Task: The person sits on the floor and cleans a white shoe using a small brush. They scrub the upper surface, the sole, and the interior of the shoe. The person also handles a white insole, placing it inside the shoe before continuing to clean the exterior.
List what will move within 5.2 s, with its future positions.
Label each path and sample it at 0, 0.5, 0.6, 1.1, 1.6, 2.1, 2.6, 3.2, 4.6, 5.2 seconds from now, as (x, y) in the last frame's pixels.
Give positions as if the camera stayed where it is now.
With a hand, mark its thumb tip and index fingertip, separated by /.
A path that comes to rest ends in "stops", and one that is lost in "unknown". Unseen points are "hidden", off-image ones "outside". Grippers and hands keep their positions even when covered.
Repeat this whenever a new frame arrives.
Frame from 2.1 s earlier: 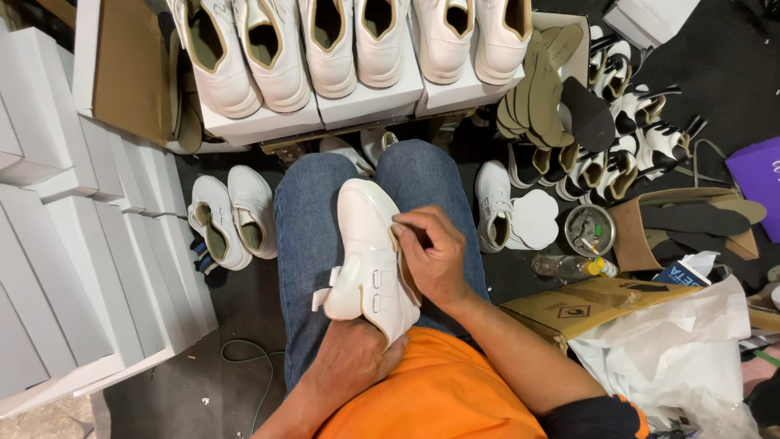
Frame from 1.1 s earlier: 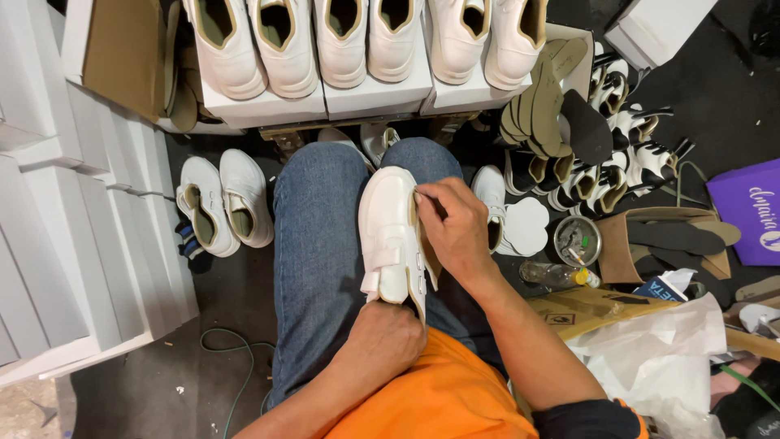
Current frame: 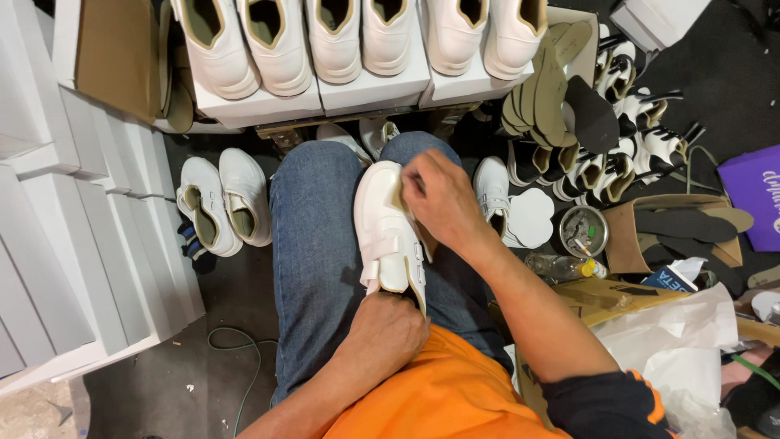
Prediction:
tan cleaning scrap: (419, 232) (428, 240) (433, 247) (435, 251) (427, 237) (421, 224) (420, 222) (428, 230) (423, 229) (411, 224)
left hand: (415, 323)/(404, 341) (419, 320)/(405, 338) (415, 323)/(406, 339) (423, 320)/(404, 338) (415, 322)/(404, 339) (411, 323)/(405, 340) (410, 325)/(404, 339) (413, 322)/(405, 341) (414, 319)/(407, 336) (423, 325)/(408, 314)
right hand: (411, 186)/(412, 189) (413, 184)/(414, 189) (419, 196)/(419, 199) (420, 196)/(422, 199) (416, 188)/(417, 191) (412, 182)/(413, 186) (410, 179)/(412, 183) (408, 180)/(411, 184) (421, 192)/(424, 200) (418, 230)/(418, 215)

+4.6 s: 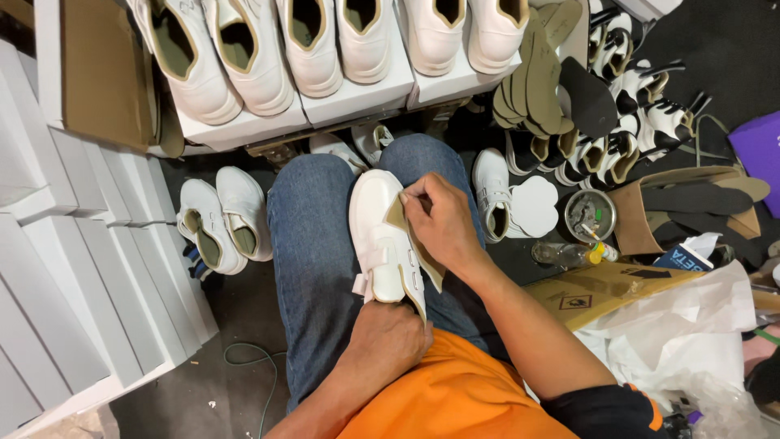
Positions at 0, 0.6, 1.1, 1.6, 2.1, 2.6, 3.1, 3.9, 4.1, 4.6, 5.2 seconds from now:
white velcro-strap sneaker: (383, 240) (382, 248) (388, 249) (389, 246) (387, 246) (425, 251) (440, 271) (434, 251) (430, 240) (416, 227) (420, 226)
tan cleaning scrap: (416, 241) (407, 236) (425, 175) (421, 240) (468, 175) (469, 214) (463, 224) (448, 190) (446, 181) (446, 211) (458, 235)
left hand: (417, 329)/(411, 346) (426, 335)/(410, 325) (427, 331)/(405, 338) (426, 328)/(406, 343) (417, 337)/(396, 337) (439, 348)/(439, 362) (456, 340)/(460, 348) (446, 331)/(449, 334) (434, 321)/(436, 315) (418, 283)/(409, 241) (412, 279)/(412, 228)
right hand: (410, 204)/(414, 212) (408, 244)/(407, 229) (357, 174)/(368, 183) (391, 191)/(395, 189) (462, 137)/(456, 135) (460, 205)/(456, 198) (430, 217)/(433, 221) (436, 177)/(437, 172) (448, 166)/(451, 166) (444, 199)/(443, 196) (450, 223)/(449, 219)

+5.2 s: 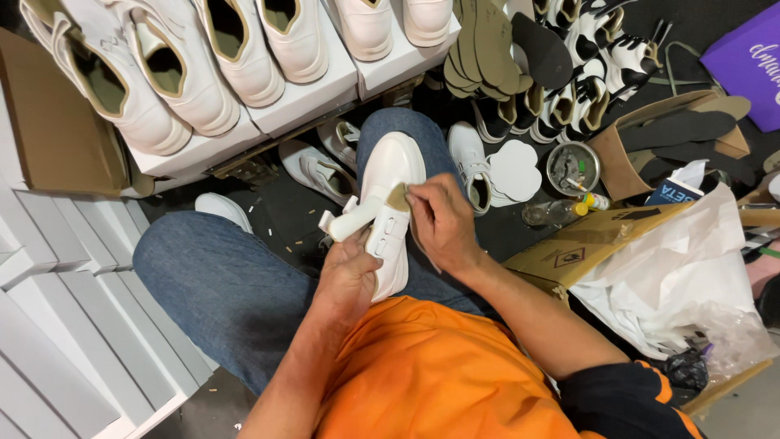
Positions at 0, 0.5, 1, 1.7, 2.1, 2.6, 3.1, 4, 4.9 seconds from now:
white velcro-strap sneaker: (386, 212) (387, 194) (389, 194) (381, 196) (390, 179) (401, 177) (426, 189) (430, 188) (405, 171)
tan cleaning scrap: (408, 213) (437, 254) (425, 264) (456, 265) (463, 260) stops
left hand: (388, 266)/(380, 216) (386, 248)/(381, 202) (369, 211)/(383, 209) (362, 211)/(356, 197) (400, 230)/(408, 219) (420, 223)/(419, 208) (425, 236)/(434, 223) (420, 219)/(429, 247) (430, 265)/(409, 212)
right hand: (411, 203)/(410, 199) (430, 240)/(424, 238) (418, 271)/(421, 272) (419, 269)/(427, 266) (454, 226)/(447, 222) (450, 213)/(441, 205) (437, 176)/(421, 163) (428, 207)/(420, 188) (494, 186)/(506, 174)

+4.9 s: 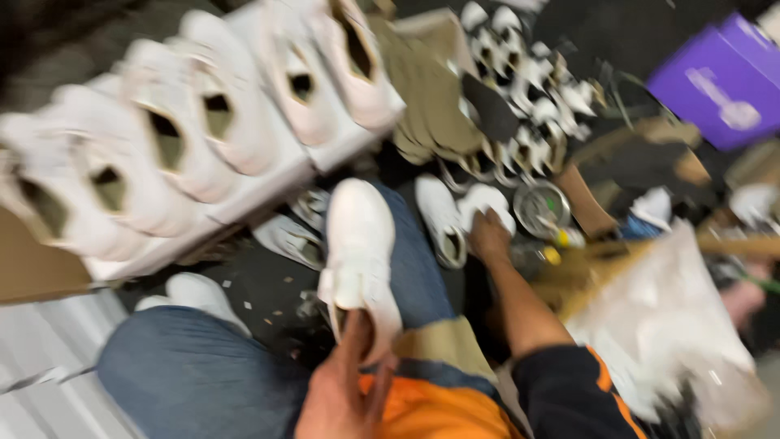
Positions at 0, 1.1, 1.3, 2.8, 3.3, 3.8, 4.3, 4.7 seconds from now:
white velcro-strap sneaker: (360, 268) (313, 308) (312, 301) (313, 293) (285, 341) (270, 361) (273, 357) (232, 437)
white heart-shaped cardboard insert: (486, 207) (486, 207) (486, 207) (486, 207) (484, 218) (486, 213) (482, 217) (474, 226)
left hand: (392, 365)/(368, 309) (366, 332)/(371, 307) (365, 334)/(380, 315) (370, 330)/(386, 318) (362, 341)/(375, 323) (350, 354)/(368, 332) (353, 345)/(364, 329) (341, 361)/(347, 339)
right hand: (469, 240)/(479, 227) (468, 232)/(477, 226) (463, 230)/(479, 221) (477, 233)/(477, 227) (502, 221)/(505, 228) (467, 235)/(485, 226) (493, 223)/(498, 229) (512, 208)/(520, 213)

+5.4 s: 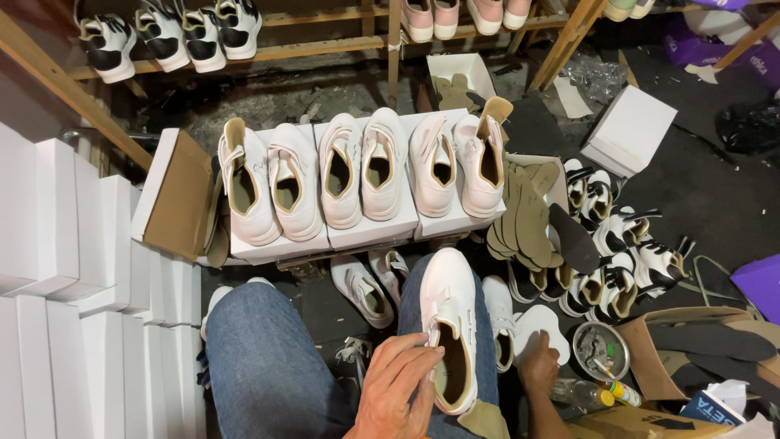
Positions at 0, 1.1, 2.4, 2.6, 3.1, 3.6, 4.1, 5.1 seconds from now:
white velcro-strap sneaker: (450, 327) (437, 338) (467, 366) stops
white heart-shaped cardboard insert: hidden (536, 355) (625, 263) (592, 264) (467, 266) (454, 326) (469, 331) (458, 368)
white heart-shaped cardboard insert: (539, 332) (536, 345) (415, 204) (389, 156) (390, 176) stops
left hand: (430, 373)/(443, 357) (428, 377)/(440, 360) (379, 225)/(387, 229) (358, 177)/(364, 187) (449, 294)/(453, 279) (453, 356)/(453, 264) (468, 408)/(474, 299) (461, 405)/(468, 312)
right hand: (534, 352)/(545, 339) (537, 368)/(548, 361) (645, 296)/(655, 308) (619, 297)/(627, 305) (451, 333)/(456, 315) (472, 344)/(465, 322) (462, 353)/(463, 326) (440, 408)/(464, 333)

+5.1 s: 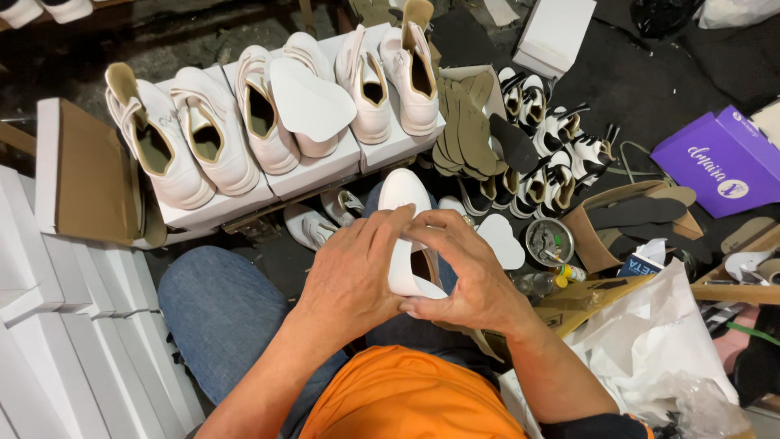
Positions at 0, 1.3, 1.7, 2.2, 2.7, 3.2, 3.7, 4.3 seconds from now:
white velcro-strap sneaker: (407, 219) (403, 239) (402, 241) (403, 242) stops
left hand: (422, 306)/(411, 217) (426, 295)/(403, 276) (407, 271)/(393, 245) (405, 280)/(391, 245) (415, 286)/(393, 244) (398, 280)/(393, 234) (401, 283)/(391, 238) (397, 282)/(404, 237)
right hand: (400, 310)/(409, 236) (443, 291)/(444, 281) (436, 273)/(447, 251) (436, 252)/(428, 232) (444, 258)/(414, 233) (439, 253)/(418, 239) (441, 251)/(414, 248) (429, 269)/(429, 235)

